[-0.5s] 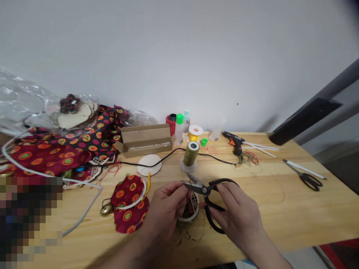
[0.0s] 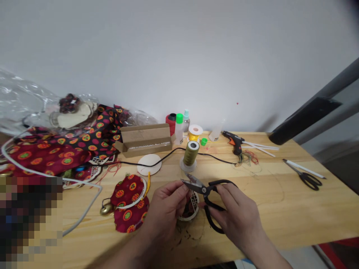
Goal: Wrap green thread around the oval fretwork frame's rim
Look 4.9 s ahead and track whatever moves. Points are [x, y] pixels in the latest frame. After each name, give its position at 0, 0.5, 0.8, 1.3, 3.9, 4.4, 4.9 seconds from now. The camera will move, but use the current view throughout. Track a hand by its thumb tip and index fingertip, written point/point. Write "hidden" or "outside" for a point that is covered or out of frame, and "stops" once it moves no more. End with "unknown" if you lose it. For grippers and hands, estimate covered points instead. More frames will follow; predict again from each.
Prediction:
large black scissors: [211, 194] [214, 195] [249, 186] [254, 190] stops
strand of green thread: [188, 185] [190, 183] [189, 181] [190, 181] hidden [189, 228] [190, 234]
left hand: [192, 184]/[193, 192] [193, 183]/[193, 189] [191, 183]/[193, 186] [192, 185]/[194, 185] outside/[219, 211] [185, 227]/[190, 237] [184, 235]/[192, 238]
right hand: [209, 201]/[212, 190] [214, 201]/[217, 195] [246, 189]/[251, 190] [242, 184]/[237, 184] [224, 256]/[221, 258] [204, 191]/[199, 191] [186, 162]/[190, 156]

